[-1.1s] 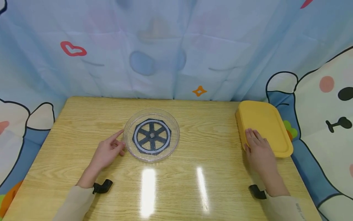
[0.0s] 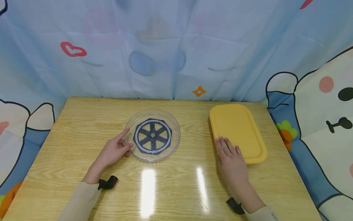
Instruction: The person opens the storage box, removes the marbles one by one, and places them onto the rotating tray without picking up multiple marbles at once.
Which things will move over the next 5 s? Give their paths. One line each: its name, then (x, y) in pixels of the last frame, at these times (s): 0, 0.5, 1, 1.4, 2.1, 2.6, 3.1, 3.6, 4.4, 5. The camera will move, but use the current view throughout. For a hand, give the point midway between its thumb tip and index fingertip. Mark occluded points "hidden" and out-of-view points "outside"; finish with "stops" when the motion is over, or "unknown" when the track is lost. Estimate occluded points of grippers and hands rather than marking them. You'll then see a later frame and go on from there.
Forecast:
yellow storage box: (236, 138) (224, 139) stops
yellow box lid: (238, 133) (227, 135) (226, 135) (228, 133) (236, 119) (259, 121) (266, 133) (268, 135) (264, 144) (263, 146)
right hand: (226, 147) (216, 149) (216, 148) (219, 143) (248, 130) (289, 123) (302, 130) (302, 138) (299, 152) (293, 144)

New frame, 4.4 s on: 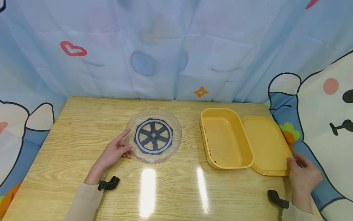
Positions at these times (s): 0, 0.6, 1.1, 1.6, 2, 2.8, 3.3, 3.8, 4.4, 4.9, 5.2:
dark glass marble: (205, 130) (205, 130) (205, 130) (205, 130) (205, 130) (205, 130) (205, 128) (205, 127) (206, 125) (203, 118) (190, 120)
right hand: (301, 154) (295, 146) (283, 126) (253, 113) (233, 114) (213, 121) (212, 122) (212, 125) (215, 122) (212, 117) (200, 119)

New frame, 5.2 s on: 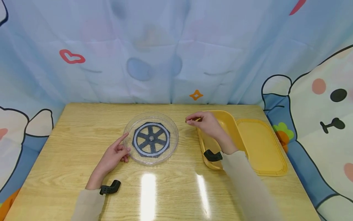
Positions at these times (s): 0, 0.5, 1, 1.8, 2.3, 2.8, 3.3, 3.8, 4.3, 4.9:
dark glass marble: (186, 122) (166, 130) (162, 148) stops
blue glass marble: hidden (201, 123) (201, 123) (201, 123) (201, 123) (200, 125) (200, 125) (201, 122) (199, 119) (179, 123)
right hand: (195, 121) (176, 129) (172, 132) (201, 117) (210, 117) (208, 123) (209, 122) (210, 119) (208, 117) (189, 123)

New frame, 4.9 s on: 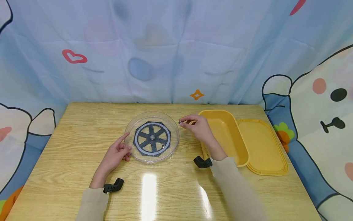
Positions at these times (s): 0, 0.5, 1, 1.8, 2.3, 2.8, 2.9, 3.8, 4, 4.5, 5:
blue glass marble: (180, 122) (165, 130) (155, 145) stops
right hand: (189, 122) (174, 129) (174, 130) (199, 122) (213, 125) (212, 138) (212, 139) (212, 140) (212, 140) (212, 139) (212, 135)

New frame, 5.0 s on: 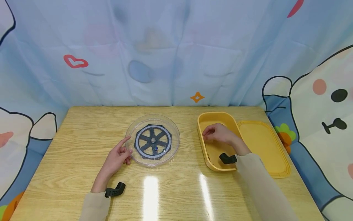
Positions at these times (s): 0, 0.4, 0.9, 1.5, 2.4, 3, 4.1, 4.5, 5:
yellow-green glass marble: (204, 137) (204, 135) (199, 129) (172, 133) (157, 127) stops
right hand: (213, 137) (213, 133) (207, 129) (183, 133) (177, 137) (196, 131) (212, 138) (213, 144) (212, 143)

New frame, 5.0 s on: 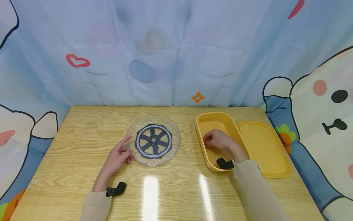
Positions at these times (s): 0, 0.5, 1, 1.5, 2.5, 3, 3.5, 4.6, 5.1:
green glass marble: hidden (204, 141) (203, 136) (200, 132) (165, 141) (161, 142) (152, 156) stops
right hand: (213, 143) (212, 141) (212, 136) (210, 131) (174, 140) (172, 141) (176, 139) (214, 136) (214, 149)

